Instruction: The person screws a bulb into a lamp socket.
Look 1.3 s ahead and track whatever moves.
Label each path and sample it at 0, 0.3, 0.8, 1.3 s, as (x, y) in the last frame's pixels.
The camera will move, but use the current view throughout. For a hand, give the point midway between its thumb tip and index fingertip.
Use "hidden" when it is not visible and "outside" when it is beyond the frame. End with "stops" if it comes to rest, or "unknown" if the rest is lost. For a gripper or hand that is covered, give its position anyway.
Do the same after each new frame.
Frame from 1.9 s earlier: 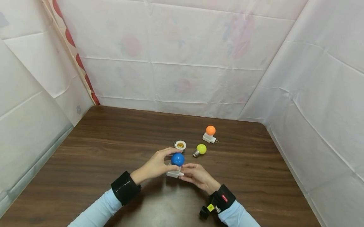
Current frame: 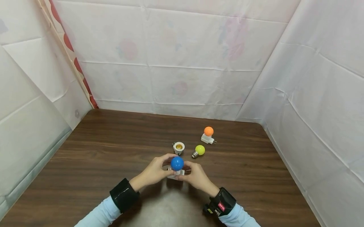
blue light bulb: (177, 163) (177, 163) (186, 160) (217, 143)
white plug-in lamp socket: (176, 174) (176, 174) (183, 169) (214, 151)
right hand: (171, 173) (171, 173) (181, 168) (212, 151)

